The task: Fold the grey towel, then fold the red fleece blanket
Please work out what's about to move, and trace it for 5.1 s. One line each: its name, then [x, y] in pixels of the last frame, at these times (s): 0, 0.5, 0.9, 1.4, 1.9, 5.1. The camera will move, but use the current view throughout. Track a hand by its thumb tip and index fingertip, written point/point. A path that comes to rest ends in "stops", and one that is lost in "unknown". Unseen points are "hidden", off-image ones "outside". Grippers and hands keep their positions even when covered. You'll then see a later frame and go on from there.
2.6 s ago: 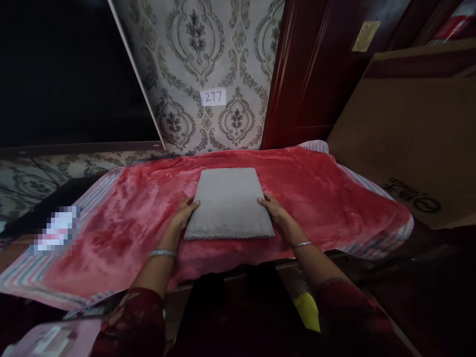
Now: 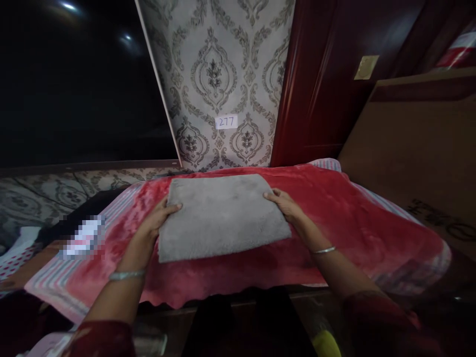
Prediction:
grey towel: [222, 214] [237, 224] [239, 223] [237, 226] [237, 226] [234, 209]
left hand: [184, 207]/[182, 197] [206, 219]/[203, 208] [202, 223]/[197, 209] [224, 204]/[223, 197] [225, 206]/[224, 199] unknown
right hand: [262, 196]/[262, 194] [272, 219]/[275, 210] [273, 223]/[275, 210] [230, 207]/[228, 197] [257, 209]/[264, 200] [274, 201]/[271, 195]

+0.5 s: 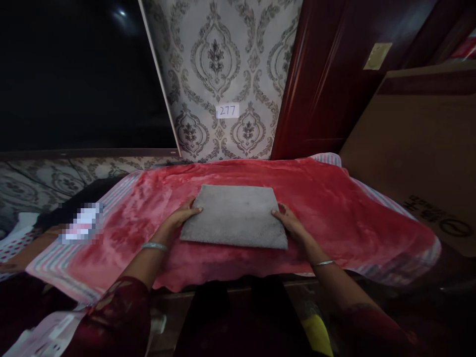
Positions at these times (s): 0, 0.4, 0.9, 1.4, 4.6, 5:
grey towel: [235, 214] [236, 214] [234, 217] [234, 217] [232, 199] [235, 215]
left hand: [204, 208]/[201, 198] [200, 213]/[195, 199] [222, 195]/[221, 187] [223, 197]/[222, 190] unknown
right hand: [269, 210]/[273, 202] [271, 214]/[273, 202] [229, 197]/[227, 188] [255, 200]/[262, 192] [272, 192]/[269, 186] [269, 202]/[270, 198]

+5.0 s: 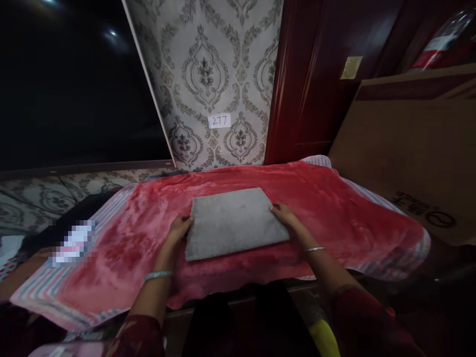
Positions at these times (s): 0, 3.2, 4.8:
grey towel: [234, 222] [255, 215] [445, 246]
left hand: [195, 215]/[191, 212] [238, 197]/[234, 199] [385, 172]/[360, 159]
right hand: [266, 207]/[267, 202] [291, 202]/[290, 204] outside

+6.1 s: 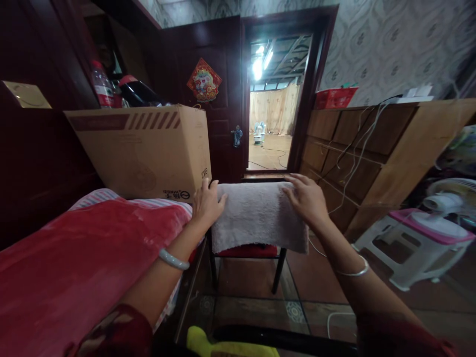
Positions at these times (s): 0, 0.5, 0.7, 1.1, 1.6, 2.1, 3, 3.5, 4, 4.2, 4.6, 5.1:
grey towel: [259, 213] [258, 214] [259, 216] [241, 222] stops
red fleece blanket: [82, 263] [82, 263] [82, 263] [82, 263] [82, 263] [82, 263] [82, 263] outside outside outside outside outside
left hand: [226, 195]/[221, 181] [251, 213]/[242, 187] [251, 212]/[243, 186] [225, 222]/[224, 194] outside unknown
right hand: [282, 187]/[280, 178] [261, 200]/[264, 183] [268, 202]/[271, 183] [267, 201]/[269, 183] [219, 247]/[212, 228] outside [117, 248]/[114, 239] [171, 216]/[177, 216] [129, 250]/[126, 252] [172, 217]/[178, 210] [155, 231]/[152, 228] [187, 202]/[186, 202]

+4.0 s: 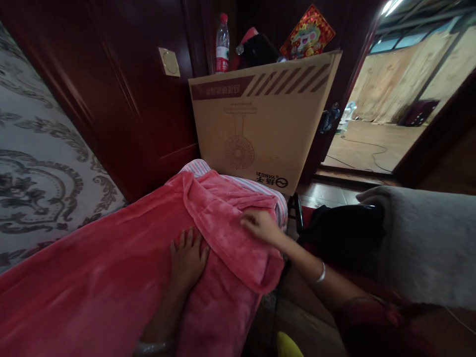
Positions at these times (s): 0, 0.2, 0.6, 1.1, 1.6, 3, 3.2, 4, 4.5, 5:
red fleece blanket: [149, 268] [146, 270] [138, 280] [126, 294] [130, 289] [136, 248] [133, 252] [123, 285] [25, 355] [132, 295]
left hand: [204, 245]/[200, 232] [204, 245]/[200, 232] [205, 246]/[209, 226] [182, 230]/[183, 229] [192, 231]/[189, 231] [199, 236]/[202, 234] [201, 237]/[201, 235] [202, 238]/[200, 235] [205, 234]/[205, 229] [201, 239]/[206, 228]
right hand: [241, 223]/[236, 223] [272, 198]/[276, 192] [254, 208]/[248, 203] [291, 185]/[286, 184] [298, 191]/[295, 194] [212, 182]/[209, 174] [221, 191]/[218, 187] [268, 202]/[264, 196] [208, 260]/[211, 221] [291, 171]/[292, 162]

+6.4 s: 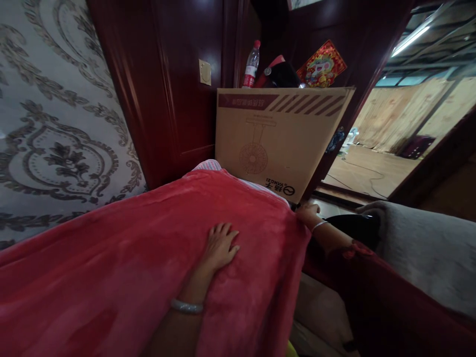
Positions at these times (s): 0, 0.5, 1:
left hand: [236, 246]/[238, 234] [235, 245]/[236, 231] [223, 240]/[219, 226]
right hand: [293, 210]/[295, 210] [253, 190]/[252, 189] [251, 189]/[252, 191]

